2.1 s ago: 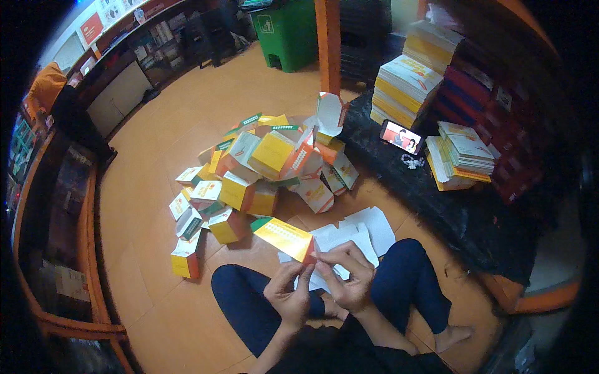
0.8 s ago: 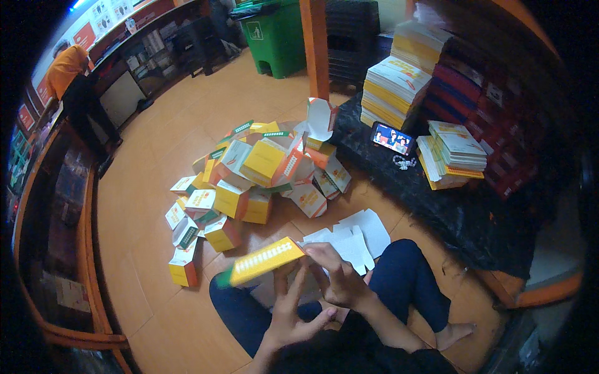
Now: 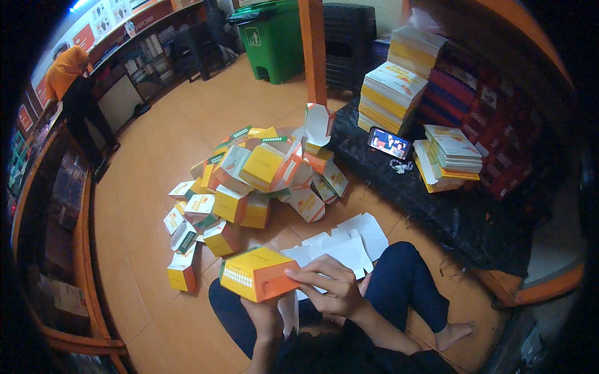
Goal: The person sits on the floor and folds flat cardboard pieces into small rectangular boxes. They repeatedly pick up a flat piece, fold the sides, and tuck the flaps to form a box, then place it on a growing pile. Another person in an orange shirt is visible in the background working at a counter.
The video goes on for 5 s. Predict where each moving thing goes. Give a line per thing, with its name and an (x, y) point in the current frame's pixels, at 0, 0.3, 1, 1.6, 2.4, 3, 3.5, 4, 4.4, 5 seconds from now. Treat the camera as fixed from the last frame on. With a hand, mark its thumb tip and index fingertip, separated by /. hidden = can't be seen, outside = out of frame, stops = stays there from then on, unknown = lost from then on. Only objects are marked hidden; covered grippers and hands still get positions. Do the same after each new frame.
yellow and white cardboard food box: (262, 274) (266, 268) (272, 254) (254, 254) (267, 283) (280, 267) (296, 269) (299, 288) (295, 284) (280, 275)
left hand: (277, 284)/(264, 272) (293, 284)/(288, 273) (278, 280)/(268, 261) (316, 292)/(305, 286) (297, 286)/(298, 282) (295, 283)/(291, 270) (300, 272)/(299, 266) (290, 280)/(285, 278) (296, 283)/(290, 281) (279, 279)/(278, 277)
right hand: (303, 284)/(291, 271) (303, 276)/(300, 264) (290, 298)/(287, 273) (315, 274)/(313, 269) (310, 288)/(305, 276) (310, 286)/(313, 270) (317, 277)/(316, 269) (315, 281)/(316, 277) (309, 281)/(308, 276) (298, 289)/(290, 271)

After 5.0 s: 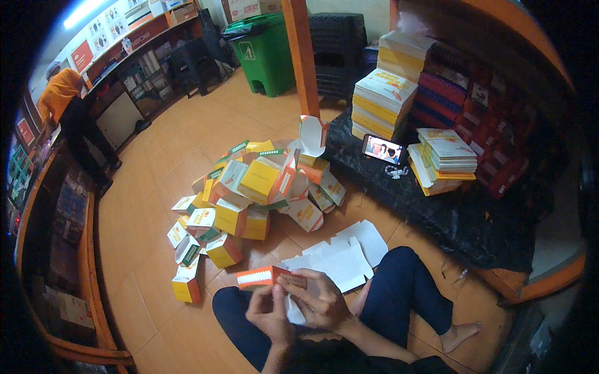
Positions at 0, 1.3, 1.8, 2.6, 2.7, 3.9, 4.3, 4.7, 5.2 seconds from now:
yellow and white cardboard food box: (278, 283) (252, 299) (256, 303) (265, 321) (265, 324) (282, 272) (316, 288) (302, 284) (276, 294)
left hand: (277, 288)/(277, 285) (288, 311)/(284, 302) (287, 303)/(284, 293) (306, 305)/(287, 289) (303, 304)/(286, 290) (290, 295)/(288, 286) (290, 312)/(294, 298) (289, 284)/(282, 269) (265, 279)/(257, 268)
right hand: (296, 297)/(287, 279) (303, 306)/(303, 296) (296, 300)/(288, 279) (314, 293)/(311, 279) (315, 294)/(311, 281) (311, 300)/(306, 285) (334, 265)/(329, 247) (316, 276)/(314, 265) (316, 290)/(312, 284)

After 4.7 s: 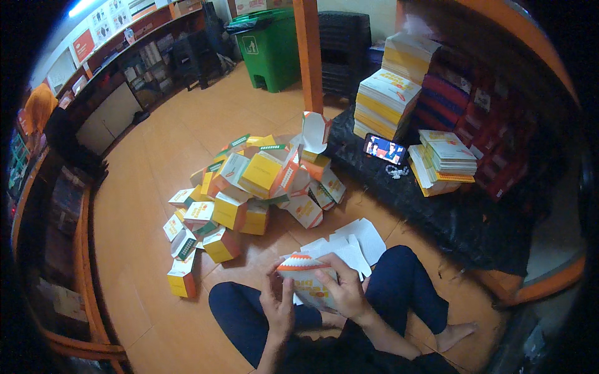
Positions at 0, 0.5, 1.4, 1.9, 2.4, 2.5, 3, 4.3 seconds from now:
yellow and white cardboard food box: (309, 279) (280, 289) (228, 157) (274, 192) (274, 192) (274, 192) (278, 212) (243, 229)
open cardboard box with green and orange trim: hidden hidden hidden (280, 191) (280, 191) (280, 191) (280, 191) (305, 191)
left hand: (290, 280)/(283, 264) (266, 274)/(257, 263) (231, 287)/(231, 266) (250, 292)/(254, 284) (266, 291)/(268, 285) (274, 289)/(272, 280) (313, 249)/(302, 222) (266, 247)/(258, 235)
right hand: (318, 272)/(316, 261) (317, 286)/(313, 280) (277, 183)/(272, 176) (297, 269)/(290, 255) (301, 267)/(296, 257) (302, 267)/(297, 256) (302, 269)/(299, 256) (286, 234)/(288, 225)

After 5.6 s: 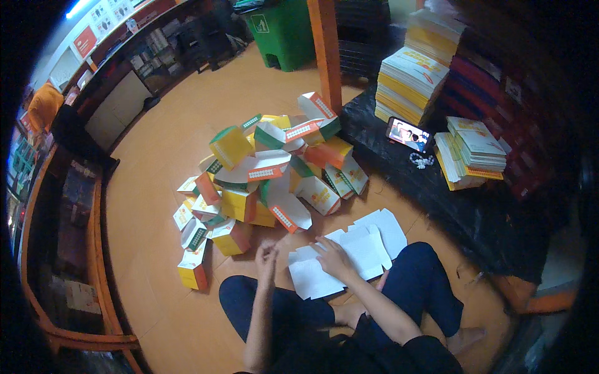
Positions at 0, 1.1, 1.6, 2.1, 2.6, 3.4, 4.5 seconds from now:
yellow and white cardboard box blank: (341, 261) (343, 263) (344, 262) (344, 261) (338, 269) (328, 294) (337, 319)
left hand: (276, 249)/(273, 244) (299, 270)/(286, 258) (301, 270)/(292, 258) (302, 266)/(295, 259) (290, 263)/(295, 261) (303, 287)/(301, 277) (307, 298)/(307, 291)
right hand: (317, 258)/(312, 244) (320, 255)/(318, 246) (320, 255)/(316, 244) (316, 254)/(315, 244) (315, 245)/(315, 240) (335, 267)/(335, 258) (336, 279)/(330, 273)

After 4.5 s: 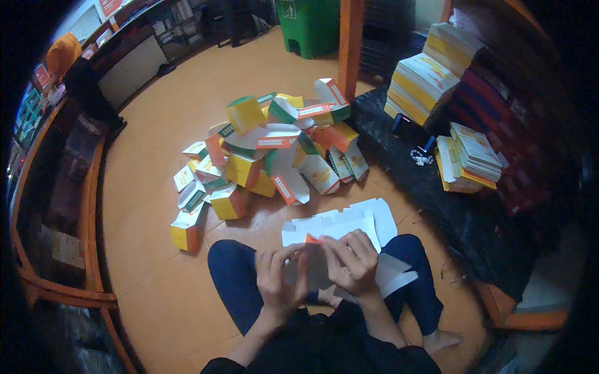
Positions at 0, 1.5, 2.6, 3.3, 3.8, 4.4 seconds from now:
yellow and white cardboard box blank: (332, 266) (309, 205) (280, 222) (279, 248) (266, 238) (275, 237)
left hand: (299, 259)/(301, 251) (288, 236)/(289, 232) (299, 254)/(293, 250) (332, 273)/(318, 234) (289, 251)/(278, 241) (298, 257)/(296, 246)
right hand: (330, 245)/(325, 236) (307, 252)/(310, 237) (308, 255)/(311, 248) (320, 250)/(316, 219) (312, 261)/(308, 240) (312, 257)/(315, 250)

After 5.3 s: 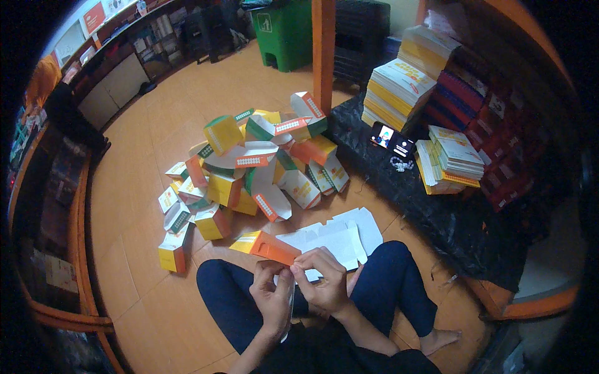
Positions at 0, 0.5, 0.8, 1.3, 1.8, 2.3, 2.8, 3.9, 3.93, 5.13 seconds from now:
yellow and white cardboard box blank: (268, 250) (269, 252) (252, 257) (245, 240) (245, 270) (256, 257) (270, 257) (264, 259) stops
left hand: (288, 271)/(287, 267) (284, 268)/(283, 262) (252, 259)/(246, 251) (313, 290)/(297, 269) (279, 275)/(271, 269) (289, 273)/(294, 274) (272, 266)/(277, 255) (278, 270)/(271, 269) (278, 270)/(271, 268) (272, 269)/(269, 265)
right hand: (296, 266)/(301, 267) (287, 272)/(290, 265) (277, 293)/(276, 268) (310, 262)/(308, 255) (300, 285)/(289, 266) (302, 278)/(300, 269) (305, 267)/(298, 254) (290, 271)/(291, 263) (288, 271)/(290, 262) (280, 271)/(279, 262)

